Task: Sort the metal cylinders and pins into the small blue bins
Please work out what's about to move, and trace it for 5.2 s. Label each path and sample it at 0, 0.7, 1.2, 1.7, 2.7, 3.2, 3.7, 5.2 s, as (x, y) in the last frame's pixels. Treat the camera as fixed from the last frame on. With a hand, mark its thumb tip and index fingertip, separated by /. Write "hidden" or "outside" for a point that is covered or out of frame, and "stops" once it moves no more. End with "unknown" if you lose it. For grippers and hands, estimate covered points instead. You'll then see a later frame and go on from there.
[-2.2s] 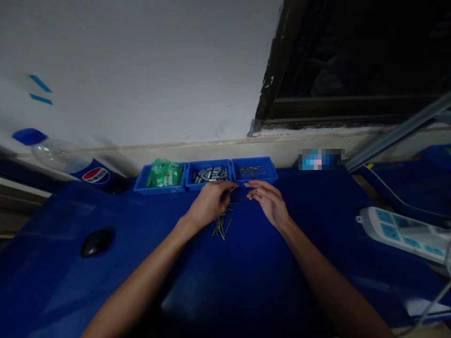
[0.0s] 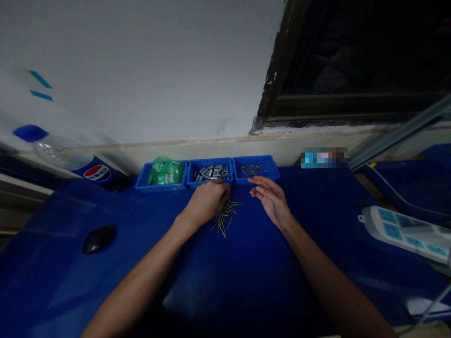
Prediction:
left hand: (225, 194)/(227, 199) (242, 193)/(240, 195) (230, 195)/(240, 192) (227, 197)/(234, 200) (239, 190)/(246, 185) (241, 194)/(241, 194) (226, 199)/(231, 202) (240, 186)/(241, 183)
right hand: (257, 189)/(256, 179) (248, 198)/(247, 194) (255, 190)/(255, 174) (258, 190)/(255, 178) (250, 196)/(246, 188) (253, 194)/(250, 190) (260, 188)/(255, 177) (242, 202)/(243, 195)

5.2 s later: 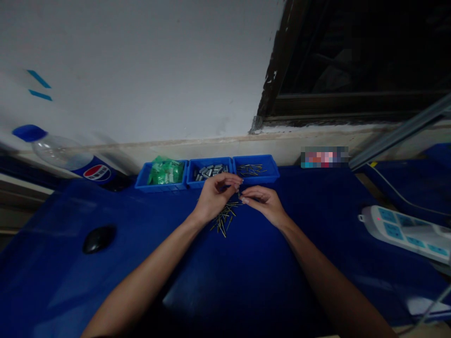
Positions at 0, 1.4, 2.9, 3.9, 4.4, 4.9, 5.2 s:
left hand: (240, 186)/(240, 182) (222, 195)/(229, 195) unknown
right hand: (241, 201)/(243, 195) (257, 188)/(253, 177) (257, 189)/(252, 182) (253, 189)/(249, 185) (249, 194)/(245, 189) (258, 188)/(254, 176) (257, 189)/(253, 179)

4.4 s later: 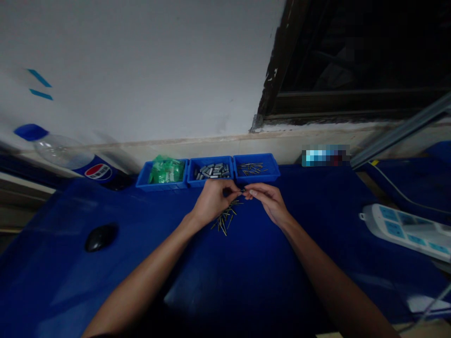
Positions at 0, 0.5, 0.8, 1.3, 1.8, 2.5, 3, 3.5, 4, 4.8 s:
left hand: (240, 193)/(241, 195) (216, 199)/(225, 199) (218, 197)/(224, 200) (232, 195)/(241, 189) (238, 198)/(244, 191) (218, 198)/(225, 201) (225, 197)/(226, 200) (233, 197)/(237, 195) (233, 198)/(238, 196) (235, 207)/(223, 190)
right hand: (250, 193)/(246, 187) (259, 186)/(255, 175) (258, 187)/(254, 178) (256, 188)/(252, 181) (248, 195)/(243, 195) (260, 185)/(255, 175) (260, 186)/(254, 178) (253, 191)/(246, 185) (251, 197)/(245, 195) (257, 189)/(253, 180)

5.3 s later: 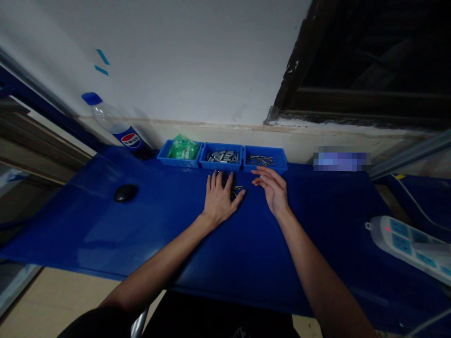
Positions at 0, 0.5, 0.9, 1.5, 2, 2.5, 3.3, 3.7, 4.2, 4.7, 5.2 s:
pile of thin metal pins: (236, 192) (254, 187) (247, 187) (236, 179) stops
thin metal pin: hidden hidden hidden (244, 215) (244, 215) (244, 215) (244, 215) (244, 215) (252, 206) (252, 177) hidden
left hand: (243, 192)/(233, 174) (254, 190)/(256, 184) (249, 182)/(251, 181) (232, 174)/(235, 178) (238, 175)/(242, 178) (242, 175)/(242, 177) (245, 176)/(245, 176) (246, 197)/(247, 197) (247, 201)/(248, 205) (247, 180)/(250, 177) (226, 195)/(234, 187)
right hand: (262, 176)/(258, 169) (265, 176)/(262, 170) (273, 172)/(269, 172) (269, 175)/(268, 165) (259, 179)/(255, 175) (255, 180)/(253, 174) (254, 177)/(256, 175) (265, 174)/(272, 157) (268, 174)/(270, 163) (255, 178)/(255, 176) (260, 177)/(266, 160)

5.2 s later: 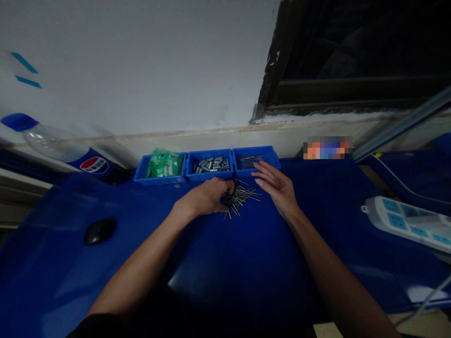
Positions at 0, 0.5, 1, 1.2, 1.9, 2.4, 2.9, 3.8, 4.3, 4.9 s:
left hand: (223, 208)/(230, 197) (221, 197)/(235, 190) (233, 183)/(243, 167) (234, 186)/(246, 170) (222, 196)/(232, 188) (221, 191)/(230, 188) (232, 184)/(245, 177) (231, 188)/(239, 180) (225, 190)/(234, 190) (231, 182)/(242, 180)
right hand: (257, 182)/(260, 162) (257, 182)/(257, 170) (251, 185)/(250, 176) (248, 187)/(246, 183) (258, 180)/(257, 167) (258, 180)/(255, 172) (254, 182)/(250, 177) (256, 181)/(253, 177) stops

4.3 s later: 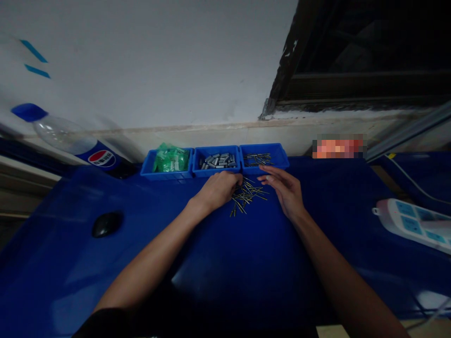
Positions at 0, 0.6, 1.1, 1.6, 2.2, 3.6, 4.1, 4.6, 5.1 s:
left hand: (232, 187)/(241, 187) (238, 179)/(250, 177) (246, 184)/(256, 173) (235, 187)/(240, 181) (228, 189)/(234, 192) (237, 187)/(241, 184) (235, 187)/(240, 190) (233, 189)/(242, 185) (234, 189)/(241, 183)
right hand: (266, 178)/(264, 168) (266, 178)/(262, 171) (259, 184)/(255, 180) (266, 179)/(263, 169) (266, 180)/(263, 168) (259, 183)/(259, 176) (263, 180)/(262, 169) (263, 181)/(261, 171) (262, 181)/(260, 173)

